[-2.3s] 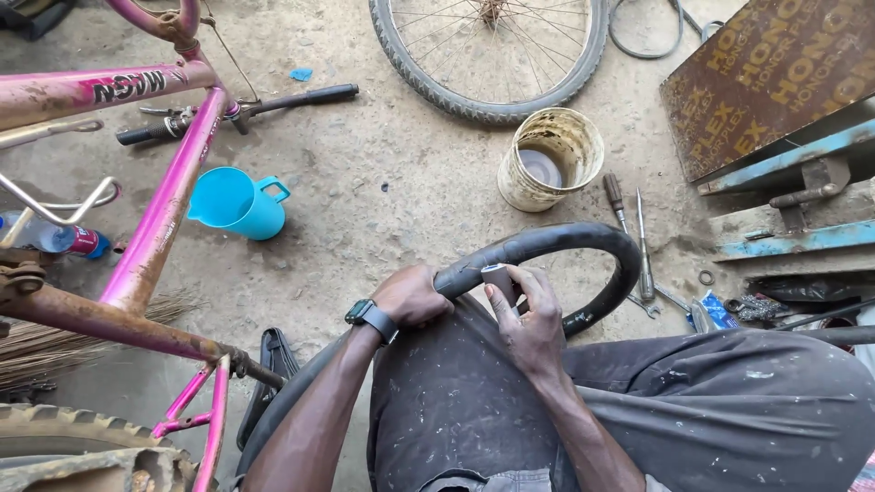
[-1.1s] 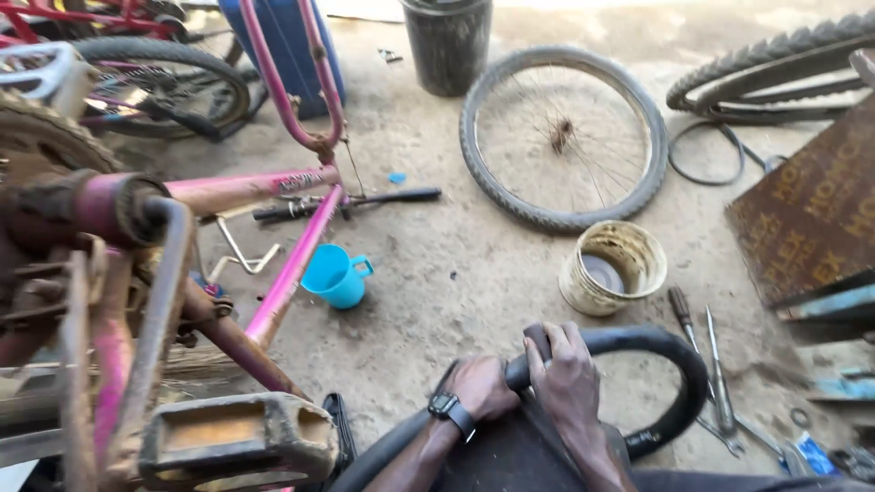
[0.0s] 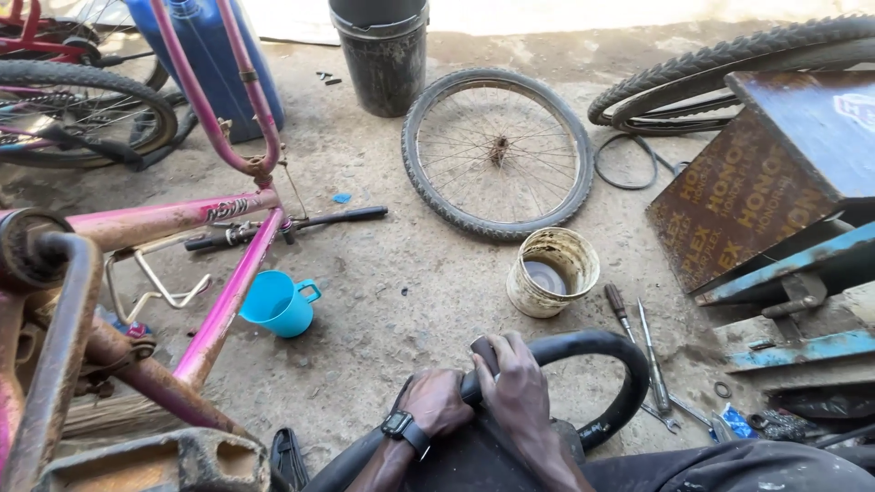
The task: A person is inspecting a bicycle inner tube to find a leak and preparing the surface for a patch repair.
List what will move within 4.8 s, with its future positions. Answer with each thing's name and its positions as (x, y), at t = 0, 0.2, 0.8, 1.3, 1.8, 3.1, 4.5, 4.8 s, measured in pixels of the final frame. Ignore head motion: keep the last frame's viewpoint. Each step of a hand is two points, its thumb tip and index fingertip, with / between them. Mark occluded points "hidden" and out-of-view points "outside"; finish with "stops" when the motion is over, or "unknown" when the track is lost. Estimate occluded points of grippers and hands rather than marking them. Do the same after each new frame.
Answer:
black bicycle inner tube: (554, 347) (552, 356) (552, 356) (538, 350) (536, 355) (535, 354) (558, 352) (555, 350)
cylindrical sandpaper roll tool: (487, 357) (497, 389) (486, 369) (510, 406) (515, 382) (551, 409) (578, 393) (576, 368)
right hand: (474, 358)/(486, 338) (485, 390)/(495, 371) (473, 370)/(482, 356) (495, 403)/(502, 386) (503, 384)/(517, 364) (484, 386)/(485, 380) (497, 379)/(495, 367) (495, 379)/(500, 376)

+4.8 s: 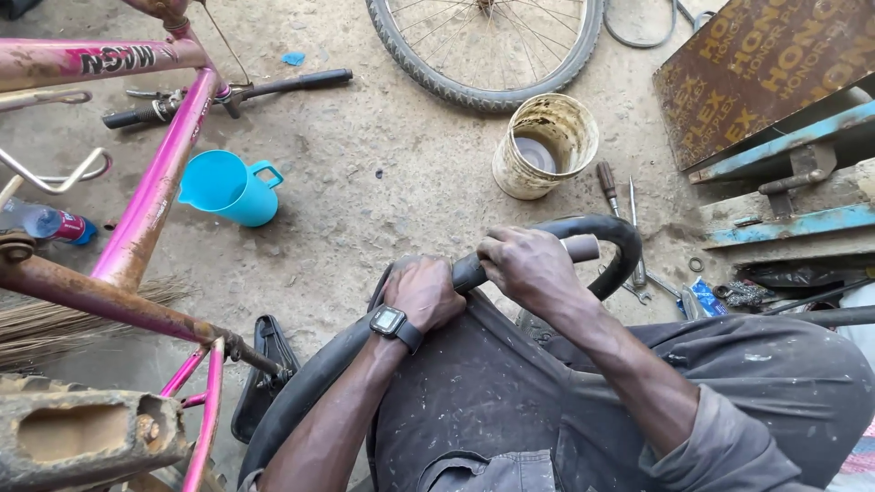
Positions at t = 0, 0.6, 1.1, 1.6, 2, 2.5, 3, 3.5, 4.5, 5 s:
black bicycle inner tube: (550, 231) (490, 259) (469, 271) (513, 239) (508, 234) (521, 226) (523, 238) (525, 221) (538, 213) (525, 219)
cylindrical sandpaper roll tool: (571, 250) (598, 224) (561, 224) (619, 198) (559, 258) (483, 261) (485, 295) (513, 290) (494, 237) (525, 292)
left hand: (457, 299)/(444, 286) (453, 297)/(443, 284) (453, 298)/(443, 282) (445, 300)/(437, 285) (446, 295)/(441, 292) (444, 292)/(440, 293) (450, 291)/(446, 285) (451, 284)/(445, 288) (457, 280)/(449, 286) (453, 277)/(448, 275)
right hand: (482, 264)/(488, 260) (505, 241)/(507, 230) (483, 262)/(495, 263) (524, 178)/(532, 178) (550, 245)/(538, 219) (470, 265)/(482, 235) (471, 299)/(484, 274) (493, 292)/(509, 266) (480, 234)/(492, 213) (512, 291)/(523, 273)

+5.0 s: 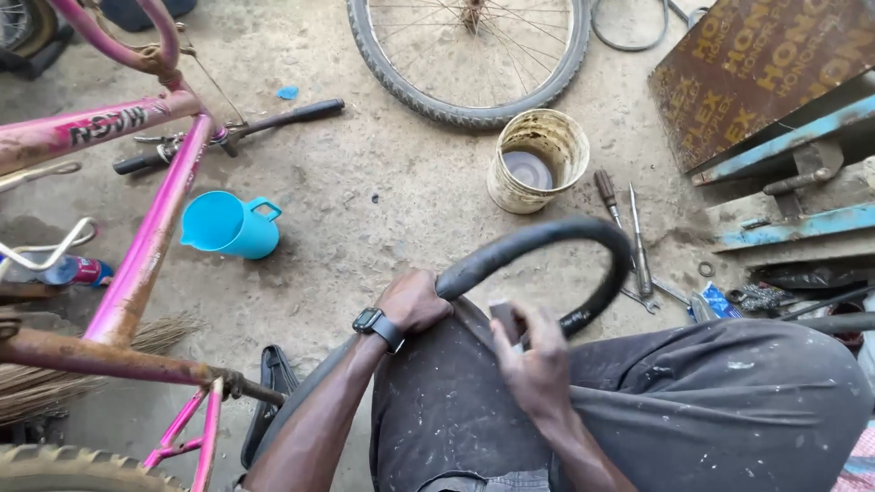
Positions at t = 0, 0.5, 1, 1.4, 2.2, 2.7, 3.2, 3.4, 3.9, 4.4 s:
black bicycle inner tube: (509, 247) (532, 215) (681, 221) hidden hidden hidden hidden hidden hidden hidden
cylindrical sandpaper roll tool: (509, 325) (624, 317) outside hidden hidden hidden hidden hidden hidden hidden
left hand: (439, 310)/(435, 308) (462, 260)/(450, 248) (581, 255)/(598, 238) unknown
right hand: (495, 324)/(505, 306) (619, 312)/(616, 286) outside unknown

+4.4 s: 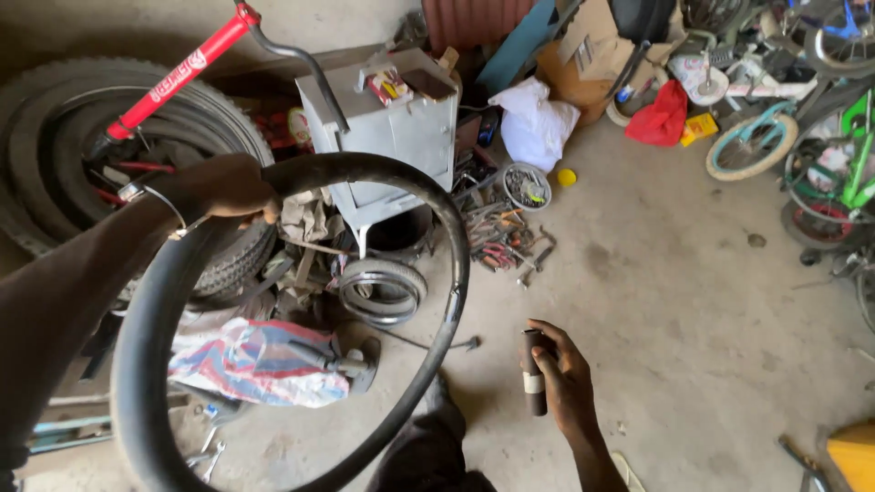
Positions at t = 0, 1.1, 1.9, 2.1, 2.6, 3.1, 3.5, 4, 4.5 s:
black bicycle inner tube: (328, 168) (360, 262) (389, 175) (386, 182) (391, 280) outside outside outside outside
cylindrical sandpaper roll tool: (533, 373) (416, 131) (438, 141) (467, 155) (503, 245) (492, 394) (477, 486) outside outside
red and yellow patch box: (387, 86) (387, 86) (407, 106) (424, 132) (436, 261) (426, 423) outside outside outside
left hand: (272, 218)/(251, 225) (355, 355)/(339, 354) (396, 210)/(390, 220) (392, 213)/(387, 223) (413, 331)/(412, 333) outside outside outside outside
right hand: (537, 349)/(530, 324) (401, 85)/(403, 102) (429, 103)/(433, 110) (454, 123)/(453, 127) (474, 228)/(462, 234) (452, 391)/(435, 398) outside outside outside

